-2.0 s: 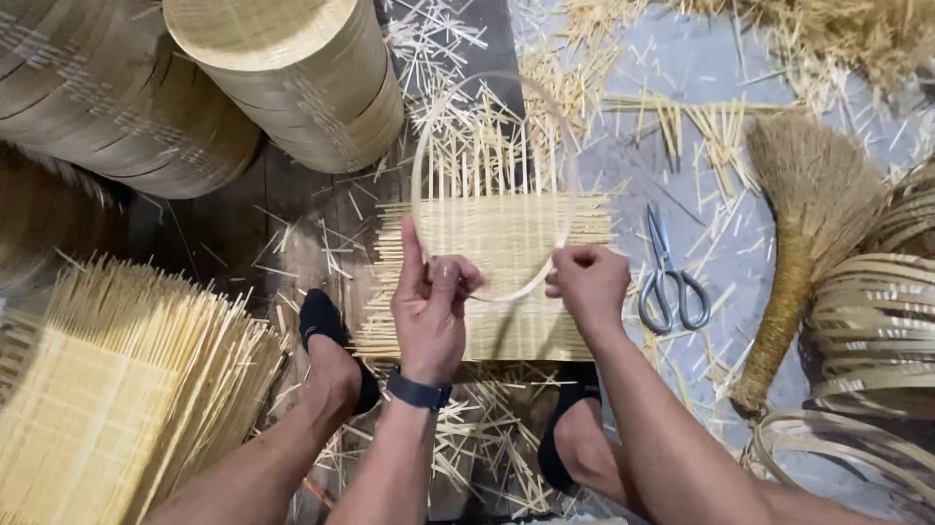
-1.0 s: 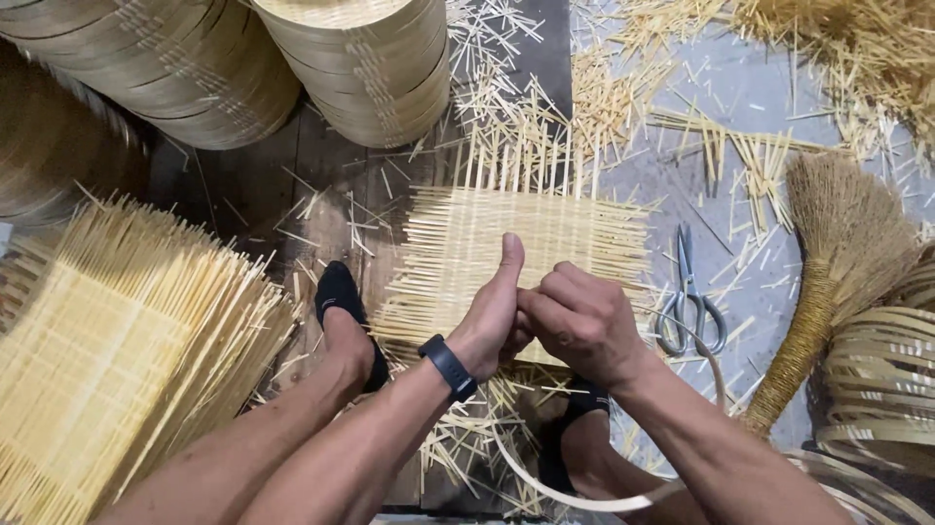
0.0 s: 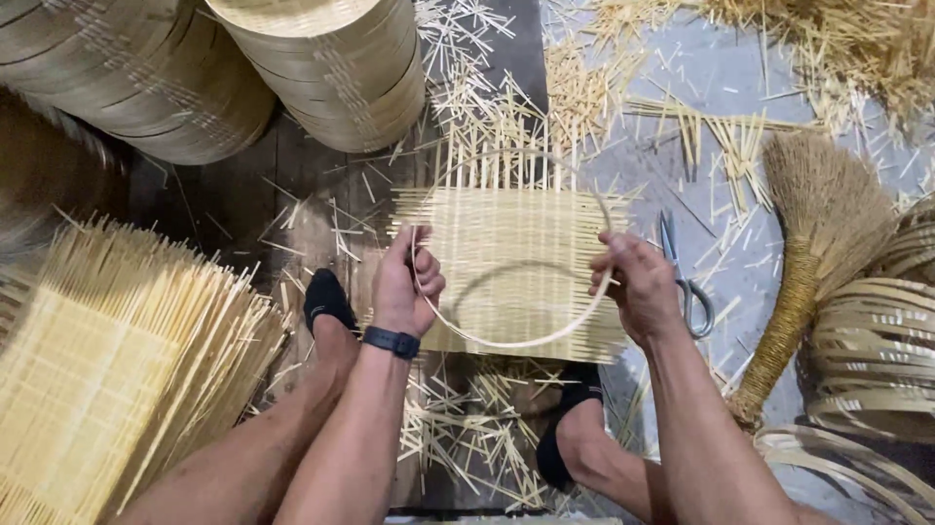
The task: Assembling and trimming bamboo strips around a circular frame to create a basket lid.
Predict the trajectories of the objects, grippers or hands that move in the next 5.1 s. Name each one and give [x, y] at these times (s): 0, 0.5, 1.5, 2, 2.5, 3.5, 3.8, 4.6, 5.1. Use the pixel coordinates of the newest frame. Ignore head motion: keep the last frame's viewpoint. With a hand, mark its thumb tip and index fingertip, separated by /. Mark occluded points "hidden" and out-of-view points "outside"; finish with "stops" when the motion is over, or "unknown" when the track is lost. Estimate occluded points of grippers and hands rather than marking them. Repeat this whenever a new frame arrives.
bamboo hoop: [511, 248] [502, 279] [503, 289] [508, 296] [519, 275] [506, 287] [502, 283] [497, 275] [513, 269]
woven bamboo mat: [511, 267] [511, 267] [511, 267] [511, 267] [533, 230] [515, 256] [513, 255] [521, 253] [536, 236]
metal scissors: [678, 280] [678, 280] [678, 280] [678, 280] [678, 280] [678, 280] [678, 280] [653, 282] [665, 296]
left hand: [413, 226]/[426, 246] [426, 273]/[418, 270] [433, 284]/[424, 280] [448, 263]/[434, 251] [519, 202]/[516, 200] [497, 204]/[487, 225] [469, 204]/[460, 230] [473, 319]/[483, 304] [538, 313]/[529, 261]
right hand: [626, 238]/[602, 239] [572, 271]/[578, 245] [574, 272]/[581, 271] [551, 294]/[574, 264] [476, 344]/[486, 284] [545, 224]/[546, 236] [554, 215]/[552, 224] [645, 323]/[677, 307] [643, 314]/[652, 317]

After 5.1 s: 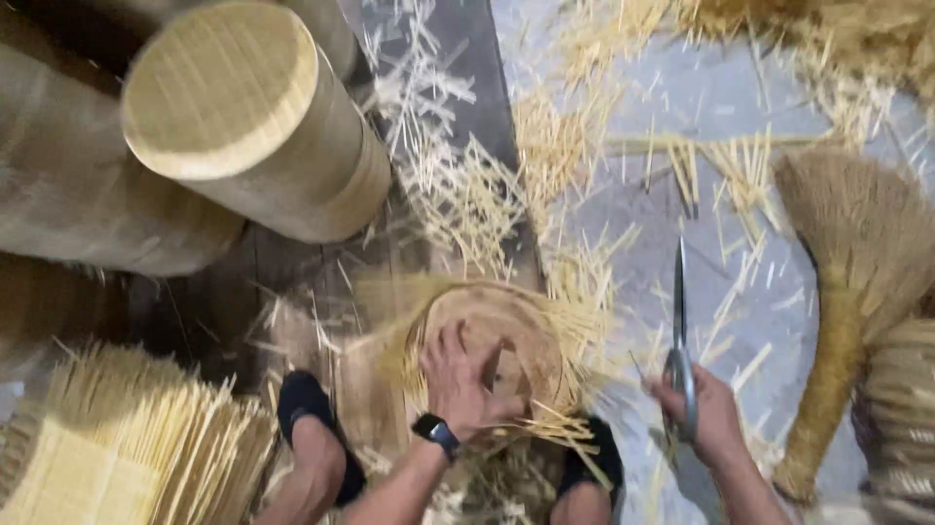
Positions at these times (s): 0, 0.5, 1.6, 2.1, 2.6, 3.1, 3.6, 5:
bamboo hoop: [489, 354] [460, 370] [471, 379] [484, 388] [470, 374] [471, 387] [473, 385] [483, 396]
woven bamboo mat: [482, 347] [458, 365] [472, 379] [482, 388] [468, 374] [467, 384] [471, 382] [483, 396]
round wooden mold: [492, 354] [464, 367] [477, 382] [489, 390] [473, 377] [471, 388] [473, 388] [483, 398]
metal scissors: [679, 357] [547, 386] [570, 341] [556, 336] [550, 326] [550, 329] [554, 335] [562, 351]
left hand: [520, 404]/[507, 343] [502, 380]/[444, 324] [489, 408]/[476, 329] [470, 432]/[508, 352] [518, 369]/[457, 333] [512, 413]/[489, 354] [507, 388]/[431, 341] [492, 436]/[505, 359]
right hand: [651, 385]/[665, 386] [528, 411]/[546, 426] [583, 362]/[606, 346] [579, 357]/[598, 335] [564, 349]/[583, 319] [577, 351]/[594, 329] [593, 354]/[601, 341] [586, 362]/[598, 338]

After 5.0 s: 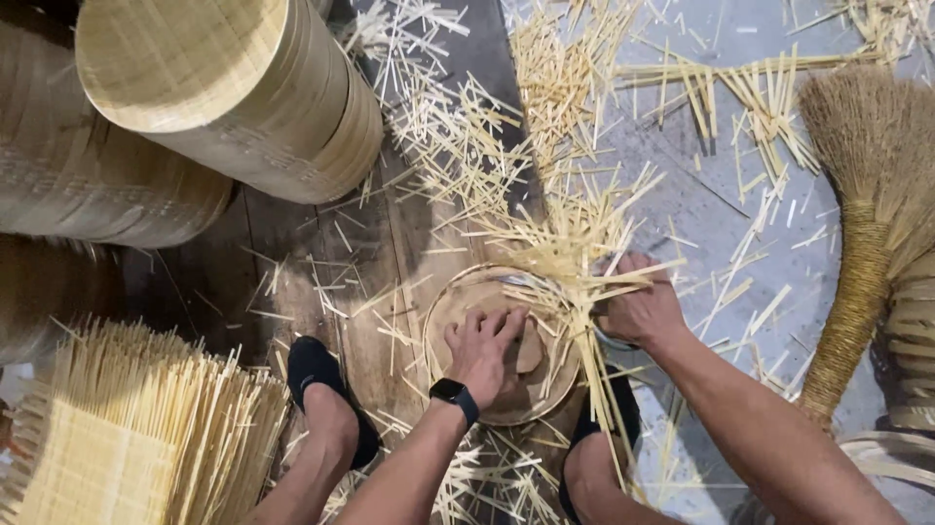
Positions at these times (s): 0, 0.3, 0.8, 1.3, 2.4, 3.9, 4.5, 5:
bamboo hoop: [503, 346] [500, 342] [494, 347] [489, 351] [490, 365] [501, 375] [487, 342] [481, 322]
woven bamboo mat: [503, 346] [500, 342] [494, 347] [489, 351] [490, 365] [501, 375] [487, 342] [481, 322]
round wooden mold: [503, 347] [500, 344] [494, 350] [489, 354] [490, 365] [502, 371] [488, 338] [484, 320]
metal scissors: [581, 296] [585, 288] [570, 288] [571, 293] [625, 266] [683, 275] stops
left hand: [514, 384]/[524, 308] [542, 361]/[501, 300] [518, 401]/[520, 328] [473, 389]/[512, 344] [524, 392]/[533, 360] [428, 343]/[421, 347] [445, 389]/[451, 377] [448, 391]/[411, 341]
right hand: [607, 307]/[618, 281] [608, 302]/[616, 279] [601, 310]/[598, 282] [609, 309]/[614, 299] [621, 288]/[635, 274] [573, 357]/[586, 359] [556, 355]/[561, 370] [564, 330]/[576, 309]

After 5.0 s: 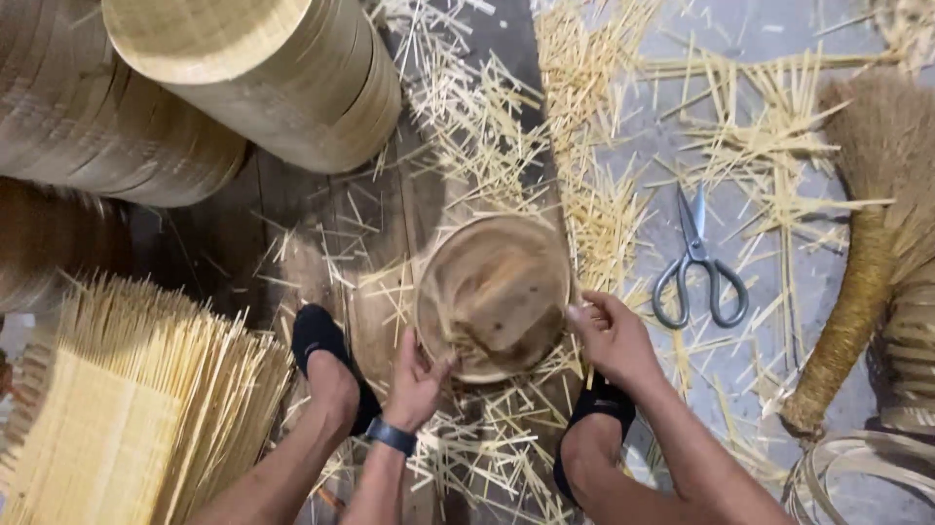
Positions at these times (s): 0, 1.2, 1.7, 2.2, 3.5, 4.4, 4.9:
bamboo hoop: [494, 298] [393, 266] [480, 288] [537, 240] outside [206, 13] [206, 13]
woven bamboo mat: [494, 298] [393, 266] [480, 288] [537, 240] outside [206, 13] [206, 13]
round wooden mold: [495, 299] [528, 281] hidden hidden [487, 275] stops
woven bamboo mat: [110, 430] [110, 430] [110, 430] [110, 430] [110, 430] [107, 458] [114, 426]
left hand: [456, 365]/[422, 316] [282, 235]/[305, 266] [409, 231]/[403, 229] [484, 343]/[506, 306] [246, 135]/[185, 68] [117, 445]/[108, 437] [220, 427]/[189, 426]
right hand: [573, 314]/[585, 296] [566, 296]/[543, 284] [567, 367]/[563, 359] [569, 362]/[567, 353] [567, 365]/[564, 356] [556, 370]/[557, 362] [559, 365]/[560, 358]

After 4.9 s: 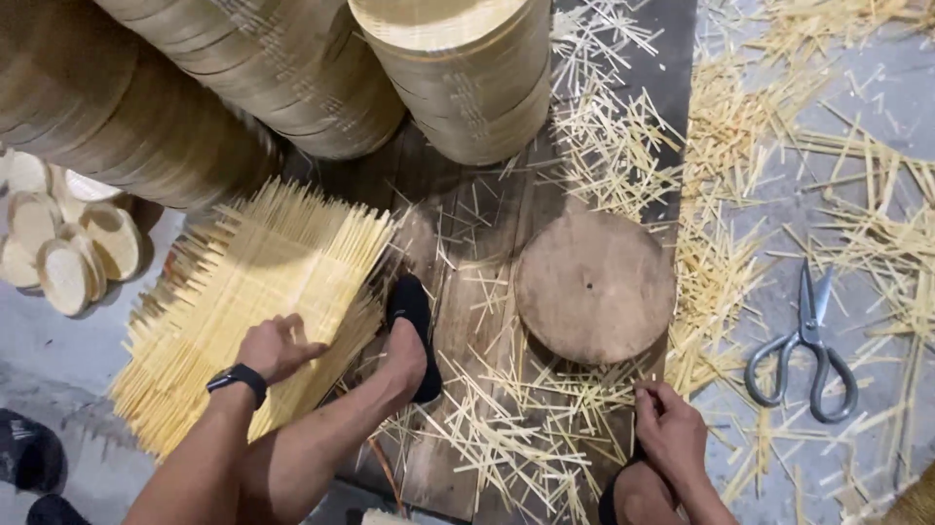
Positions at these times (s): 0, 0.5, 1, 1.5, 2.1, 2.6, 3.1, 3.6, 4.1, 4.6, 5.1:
woven bamboo mat: [256, 321] [302, 300] [611, 295] [611, 286] [613, 287] [624, 281] [607, 295] stops
bamboo hoop: hidden hidden hidden hidden hidden hidden outside [849, 446] [735, 505] [653, 311] [633, 328]
left hand: [325, 352]/[299, 344] [332, 352]/[344, 324] [550, 386]/[580, 359] [559, 324]/[528, 281] [566, 327]/[534, 283] [576, 348]/[610, 312] [581, 332]/[617, 305] [787, 384]/[808, 347] [673, 285]/[681, 378] [528, 257]/[556, 269] [527, 260]/[533, 273]
right hand: [641, 392]/[641, 386] [674, 384]/[664, 381] [716, 335]/[696, 338] [768, 340]/[779, 320] [654, 339]/[687, 315] [727, 378]/[763, 353] outside [934, 459]/[927, 401] [687, 386]/[684, 360] [653, 408]/[653, 392] [763, 303]/[748, 277]

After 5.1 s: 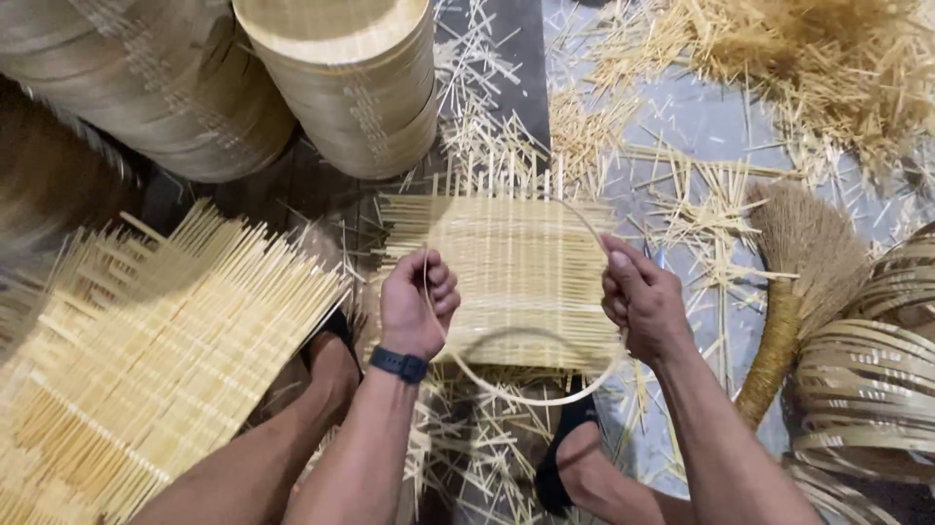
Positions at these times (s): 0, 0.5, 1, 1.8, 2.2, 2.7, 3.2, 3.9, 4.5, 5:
woven bamboo mat: [504, 277] [504, 277] [504, 277] [504, 277] [504, 277] [504, 277] [514, 244] [506, 236] [507, 258] [498, 256]
bamboo hoop: [526, 299] [518, 333] [492, 296] [488, 289] [495, 295] [494, 304] [506, 288] [501, 276] [501, 284] [492, 283]
left hand: [423, 250]/[430, 262] [466, 244]/[459, 270] [422, 278]/[416, 275] [421, 279]/[414, 278] [424, 284]/[414, 281] [438, 272]/[425, 259] [500, 219]/[499, 214] [499, 206]/[495, 211] [501, 198]/[485, 218] [497, 199]/[480, 219]
right hand: [618, 260]/[603, 243] [607, 273]/[586, 267] [560, 284]/[563, 262] [557, 276]/[565, 273] [563, 280]/[571, 278] [538, 297]/[554, 275] [467, 360]/[470, 302] [514, 211]/[514, 202] [533, 213]/[530, 216] [532, 217]/[531, 239]

